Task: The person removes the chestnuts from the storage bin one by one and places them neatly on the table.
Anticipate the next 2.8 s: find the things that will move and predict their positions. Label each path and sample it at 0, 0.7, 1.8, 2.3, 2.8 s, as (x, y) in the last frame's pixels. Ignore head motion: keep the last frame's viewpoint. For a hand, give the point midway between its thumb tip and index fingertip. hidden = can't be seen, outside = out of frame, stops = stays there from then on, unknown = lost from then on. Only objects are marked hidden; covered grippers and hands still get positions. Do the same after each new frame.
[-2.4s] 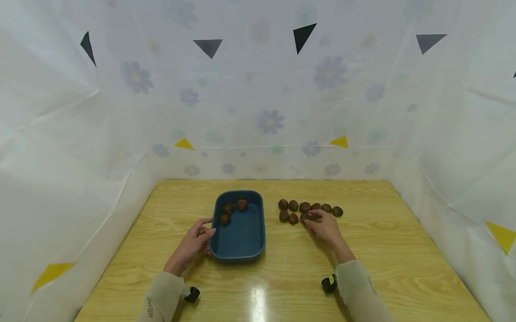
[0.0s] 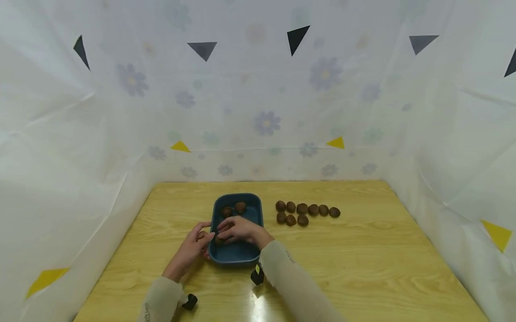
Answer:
brown chestnut: (220, 239) (220, 237) (235, 224) (248, 222) (268, 219)
right hand: (220, 232) (219, 235) (236, 221) (249, 219) (270, 215)

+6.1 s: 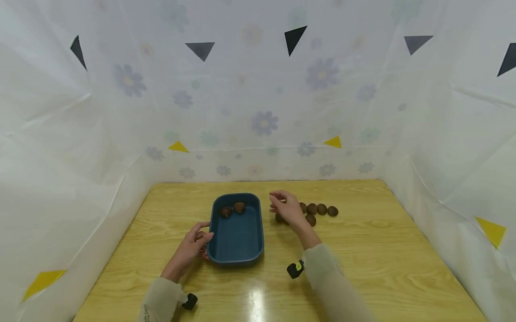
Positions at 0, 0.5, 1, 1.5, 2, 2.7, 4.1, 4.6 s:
brown chestnut: (239, 207) (239, 207) (239, 207) (226, 221) (224, 226) (224, 221) (244, 210) (266, 213)
brown chestnut: (227, 212) (227, 212) (227, 212) (224, 236) (223, 245) stops
right hand: (272, 195) (242, 199) (241, 204) (227, 218) (220, 226) (222, 219) (246, 209) (267, 212)

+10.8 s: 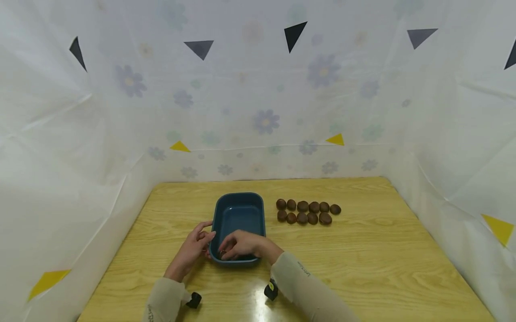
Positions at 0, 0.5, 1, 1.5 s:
brown chestnut: (225, 253) (225, 251) (223, 249) (231, 236)
right hand: (222, 257) (223, 254) (223, 248) (231, 234)

